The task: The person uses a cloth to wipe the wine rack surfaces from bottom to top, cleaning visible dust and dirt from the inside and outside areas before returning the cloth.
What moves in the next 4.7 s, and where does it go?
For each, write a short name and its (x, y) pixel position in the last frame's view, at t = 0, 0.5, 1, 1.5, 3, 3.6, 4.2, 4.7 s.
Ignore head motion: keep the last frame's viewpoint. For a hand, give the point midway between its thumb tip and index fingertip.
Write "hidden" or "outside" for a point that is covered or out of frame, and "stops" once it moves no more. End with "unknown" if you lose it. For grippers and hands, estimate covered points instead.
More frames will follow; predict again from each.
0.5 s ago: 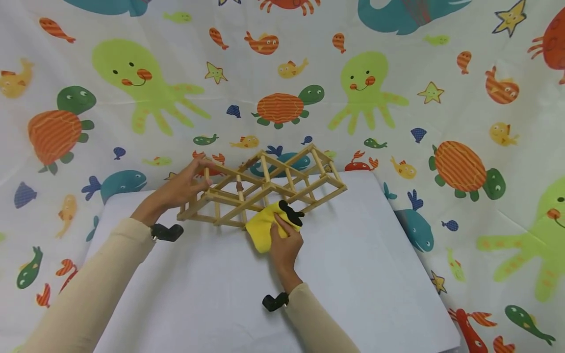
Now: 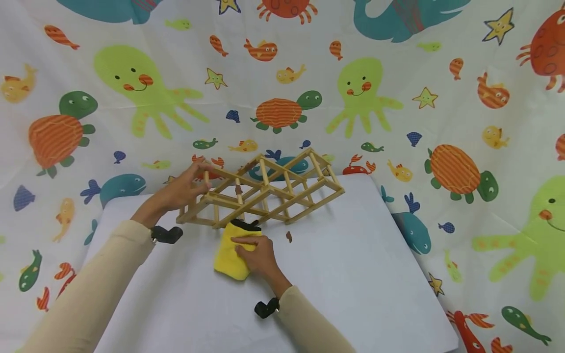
yellow cloth with black trim: (236, 249) (235, 227) (249, 223) (230, 244) (237, 237) (238, 240) (244, 240) (218, 210)
right hand: (229, 242) (230, 224) (244, 219) (224, 234) (233, 230) (234, 236) (238, 237) (213, 209)

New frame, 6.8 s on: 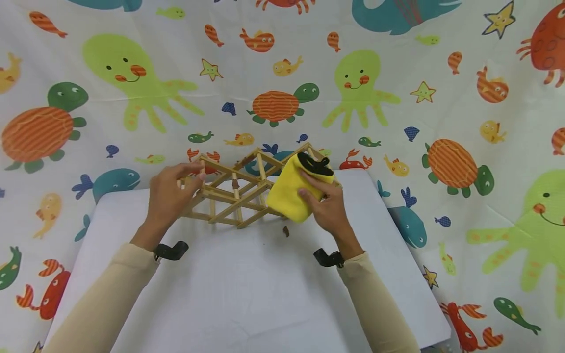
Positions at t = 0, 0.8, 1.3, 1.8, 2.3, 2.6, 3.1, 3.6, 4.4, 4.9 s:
yellow cloth with black trim: (297, 185) (313, 172) (313, 172) (325, 141) (318, 138) (321, 147) (328, 146) (329, 160) (334, 162) (341, 174)
left hand: (197, 170) (202, 187) (200, 184) (202, 175) (202, 177) (206, 175) (206, 179) (203, 181) stops
right hand: (293, 182) (312, 163) (311, 163) (323, 133) (314, 142) (319, 153) (323, 149) (326, 161) (330, 164) (337, 182)

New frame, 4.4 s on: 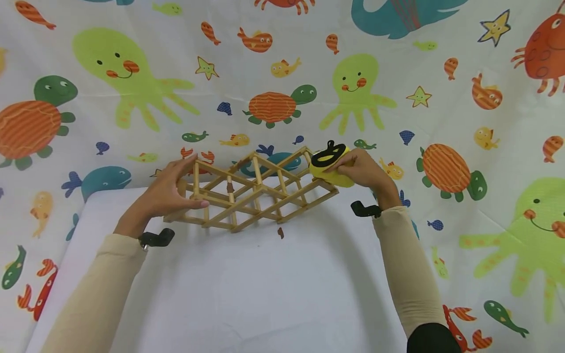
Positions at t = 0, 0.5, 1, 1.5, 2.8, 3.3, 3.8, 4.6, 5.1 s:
yellow cloth with black trim: (330, 165) (337, 177) (333, 184) (353, 164) (341, 181) (323, 143) (327, 143) (319, 150) (296, 129)
right hand: (327, 166) (333, 185) (334, 185) (349, 166) (337, 176) (316, 147) (318, 143) (315, 150) (289, 131)

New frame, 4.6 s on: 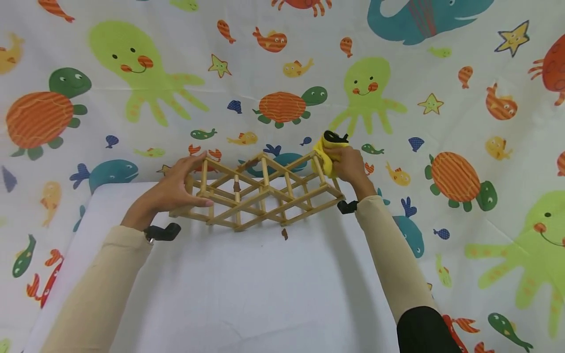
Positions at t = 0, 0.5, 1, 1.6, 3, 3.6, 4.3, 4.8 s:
yellow cloth with black trim: (328, 152) (308, 130) (289, 162) (288, 155) (285, 172) (282, 178) (292, 160) (291, 155)
right hand: (325, 152) (301, 132) (280, 159) (279, 154) (281, 177) (283, 181) (287, 157) (287, 153)

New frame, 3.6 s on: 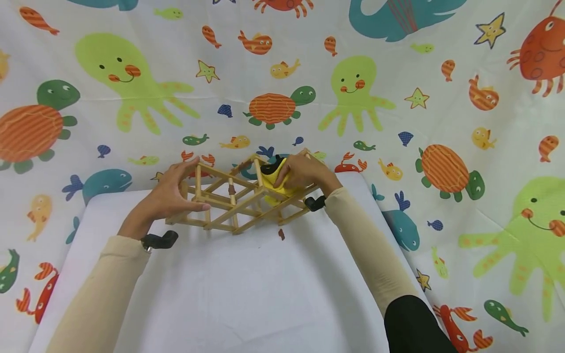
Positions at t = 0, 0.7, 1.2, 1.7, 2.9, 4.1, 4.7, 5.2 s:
yellow cloth with black trim: (275, 178) (283, 161) (282, 156) (276, 162) (251, 153) (275, 178) (292, 179) (290, 185)
right hand: (275, 182) (278, 158) (278, 154) (270, 160) (250, 161) (270, 186) (287, 180) unknown

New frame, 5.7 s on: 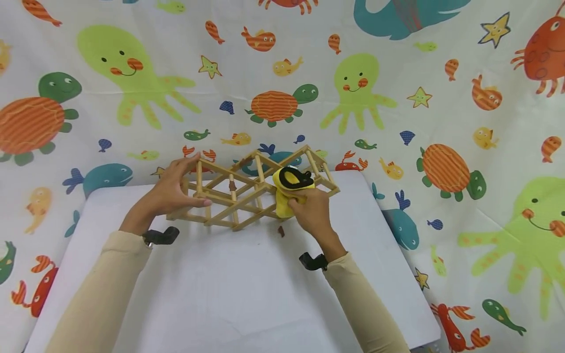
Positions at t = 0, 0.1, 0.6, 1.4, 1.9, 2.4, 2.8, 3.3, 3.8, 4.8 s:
yellow cloth with black trim: (290, 189) (291, 187) (239, 176) (218, 189) (230, 194) (260, 178) (245, 192) (235, 195) (270, 141) (269, 158)
right hand: (285, 191) (281, 190) (227, 179) (210, 193) (222, 197) (252, 177) (239, 193) (228, 192) (264, 147) (262, 157)

